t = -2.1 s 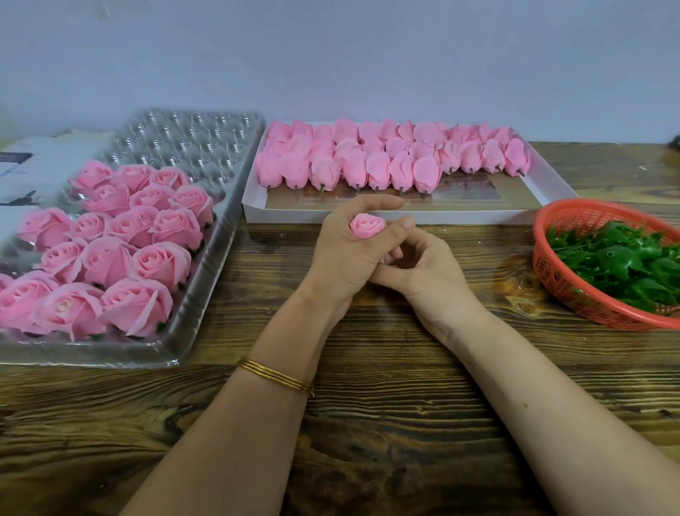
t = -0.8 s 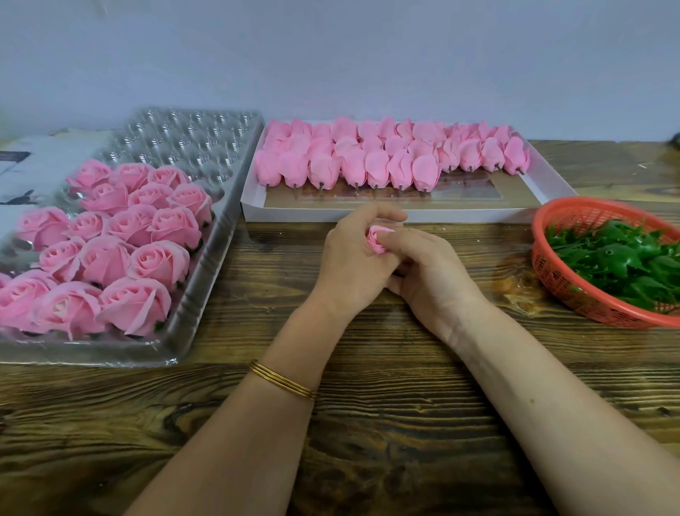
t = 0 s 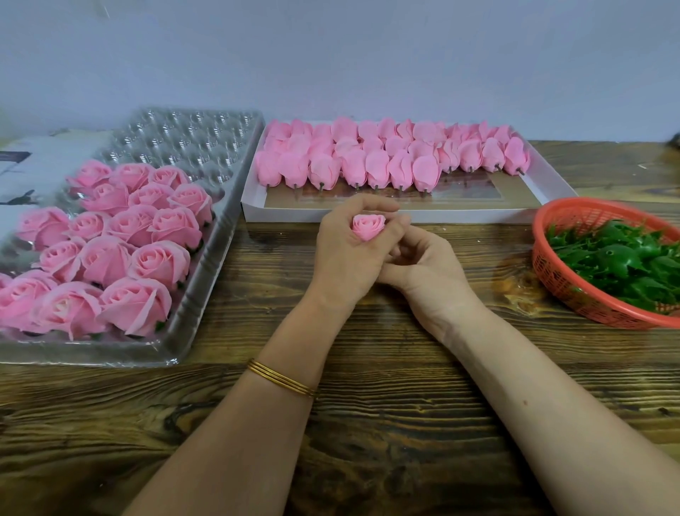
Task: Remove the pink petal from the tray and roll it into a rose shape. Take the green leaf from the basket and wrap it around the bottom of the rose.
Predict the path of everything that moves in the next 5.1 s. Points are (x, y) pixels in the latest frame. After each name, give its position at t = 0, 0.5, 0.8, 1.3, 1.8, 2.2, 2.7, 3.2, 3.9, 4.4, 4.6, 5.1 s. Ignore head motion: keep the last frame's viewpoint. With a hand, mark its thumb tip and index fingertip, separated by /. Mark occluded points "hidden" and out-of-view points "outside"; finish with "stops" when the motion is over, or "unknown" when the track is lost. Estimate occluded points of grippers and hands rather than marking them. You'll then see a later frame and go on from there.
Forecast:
pink artificial rose: (368, 227) (368, 226) (370, 227) (371, 228) (373, 231) (374, 237) (378, 238) (375, 234) stops
left hand: (404, 222)/(397, 213) (409, 224)/(408, 213) (412, 225)/(407, 211) (411, 222)/(407, 210) (400, 226)/(400, 211) (406, 229)/(403, 207) (409, 231)/(411, 215) (407, 224)/(406, 218) (405, 231)/(403, 226) stops
right hand: (360, 275)/(358, 228) (364, 272)/(359, 240) (359, 269)/(361, 229) (360, 270)/(362, 233) (389, 232)/(382, 225) (377, 229)/(376, 229) (374, 234)/(371, 235) (400, 216)/(386, 226) (568, 222)/(561, 217) (552, 232)/(552, 226) (555, 231)/(553, 233) (577, 203)/(574, 199)

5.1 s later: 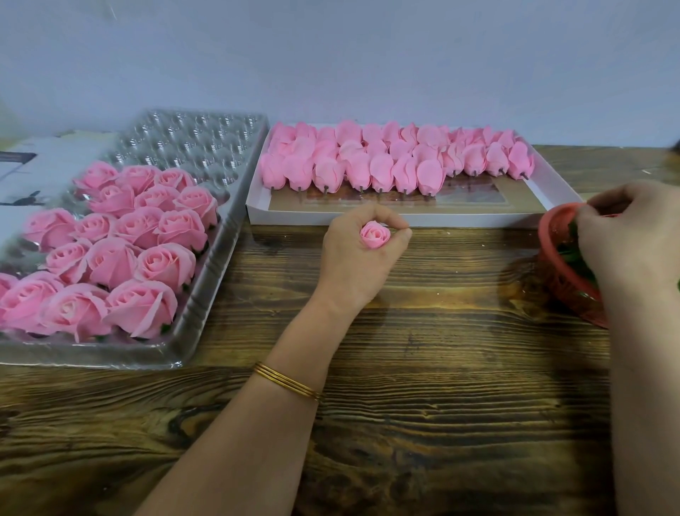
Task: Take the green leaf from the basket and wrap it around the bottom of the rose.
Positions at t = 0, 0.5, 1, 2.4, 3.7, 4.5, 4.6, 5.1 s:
pink artificial rose: (375, 235) (372, 234) (372, 234) (339, 219) (350, 220) (360, 235) stops
green plastic leaf calyx: (610, 211) (604, 206) (616, 205) (388, 258) (372, 258) stops
left hand: (408, 235)/(407, 231) (408, 234)/(407, 230) (406, 233)/(404, 228) (364, 196)/(369, 199) (373, 196)/(386, 205) (365, 194)/(382, 205) (364, 195)/(381, 205) (367, 194)/(387, 207)
right hand: (583, 208)/(579, 204) (578, 213)/(586, 180) (578, 215)/(621, 173) (392, 261)/(383, 251) (366, 276)/(365, 247) stops

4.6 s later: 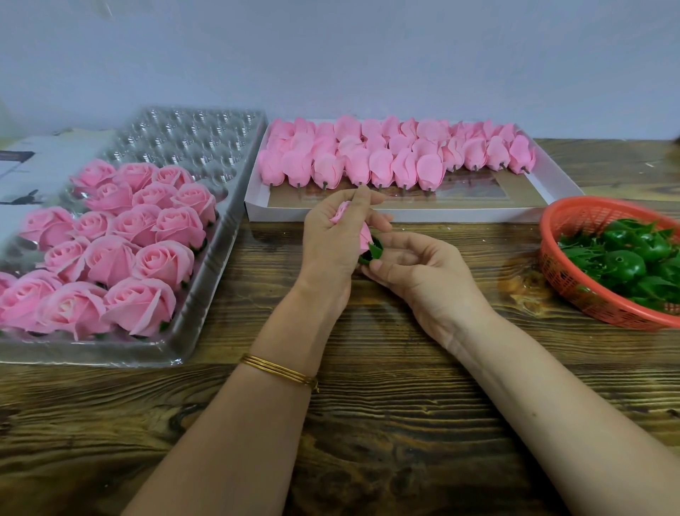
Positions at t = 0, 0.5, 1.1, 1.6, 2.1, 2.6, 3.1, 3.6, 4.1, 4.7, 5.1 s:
pink artificial rose: (359, 231) (362, 232) (363, 230) (365, 231) (371, 232) (376, 231) (372, 232) (377, 232) (377, 233) (377, 235) (369, 221)
left hand: (362, 190)/(380, 200) (366, 190)/(386, 202) (364, 185)/(385, 199) (366, 185)/(388, 203) (381, 193)/(401, 211) (383, 194)/(406, 220) (374, 191)/(402, 217) (379, 192)/(406, 222) (379, 193)/(406, 223) (389, 203)/(408, 222) (411, 207)/(401, 212)
right hand: (367, 269)/(369, 239) (366, 268)/(364, 242) (373, 263)/(362, 241) (369, 264)/(360, 245) (369, 267)/(366, 244) (368, 264)/(373, 237) (380, 255)/(364, 246) (384, 255)/(371, 241) (381, 257)/(367, 242) stops

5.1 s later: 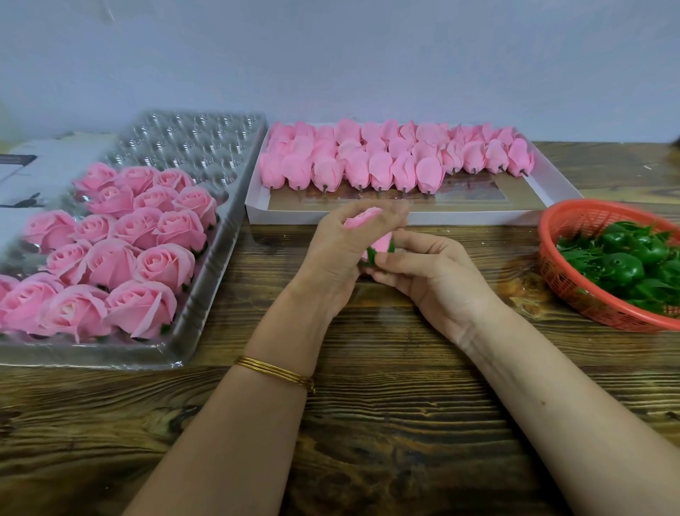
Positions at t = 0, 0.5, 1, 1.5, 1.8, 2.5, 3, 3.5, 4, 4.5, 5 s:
pink artificial rose: (369, 225) (374, 223) (376, 228) (376, 228) (395, 244) (401, 244) (397, 241) (395, 238) (411, 253) (411, 248) (400, 246)
left hand: (410, 210)/(400, 215) (422, 239)/(415, 231) (422, 248)/(423, 245) (412, 226)/(395, 244) (431, 244)/(415, 261) (416, 257)/(427, 268) (412, 247)/(411, 263) (400, 254)/(401, 264) (439, 272)/(431, 272) (431, 282)/(427, 274) (430, 274)/(432, 271)
right hand: (378, 260)/(364, 242) (384, 255)/(369, 224) (385, 268)/(362, 232) (412, 238)/(407, 221) (408, 219)/(408, 215) (379, 240)/(381, 229) (366, 245)/(367, 215) (368, 244)/(364, 250) (420, 213)/(396, 214) (389, 243)/(366, 230) (400, 220)/(372, 217)

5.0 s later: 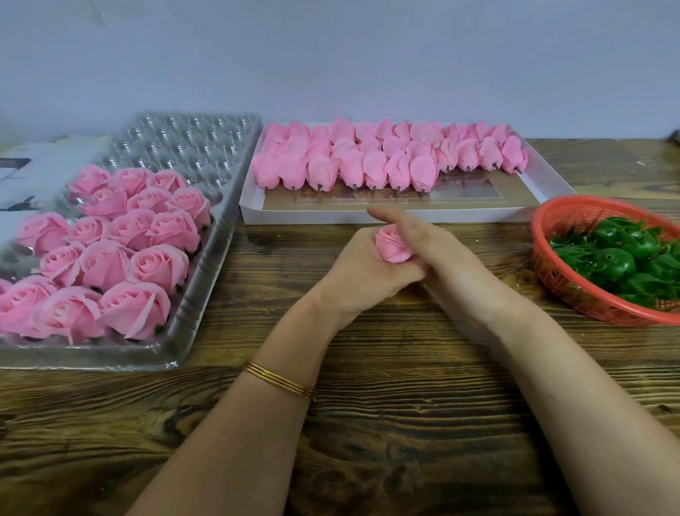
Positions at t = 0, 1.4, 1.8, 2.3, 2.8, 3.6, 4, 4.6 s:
pink artificial rose: (393, 244) (384, 237) (390, 251) (395, 241) (397, 242) (385, 235) (400, 246) (408, 250)
left hand: (423, 271)/(424, 268) (412, 256)/(413, 252) (424, 267)/(424, 260) (404, 253)/(413, 259) (409, 260)/(412, 265) (418, 251)/(416, 241) (429, 270)/(421, 268) (429, 284)/(426, 270)
right hand: (392, 218)/(365, 215) (399, 223)/(400, 230) (378, 223)/(381, 227) (360, 242)/(365, 220) (364, 255)/(361, 223) (399, 235)/(373, 222) (410, 222)/(397, 210) (379, 255)/(364, 245)

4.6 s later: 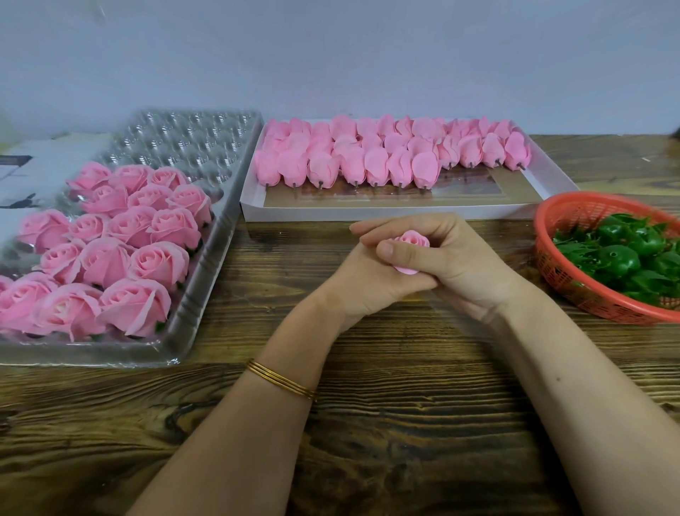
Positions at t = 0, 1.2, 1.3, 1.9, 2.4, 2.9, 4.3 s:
pink artificial rose: (410, 247) (402, 242) (403, 241) (381, 230) (355, 213) (359, 214) (374, 216)
left hand: (431, 282)/(428, 267) (426, 280)/(427, 267) (426, 280)/(426, 265) (420, 253)/(425, 246) (407, 220)/(398, 226) (403, 221)/(389, 227) (412, 223)/(383, 178)
right hand: (380, 252)/(365, 242) (380, 258)/(367, 240) (378, 259)/(367, 241) (395, 237)/(368, 208) (365, 261)/(355, 229) (372, 251)/(354, 227) (378, 262)/(363, 232)

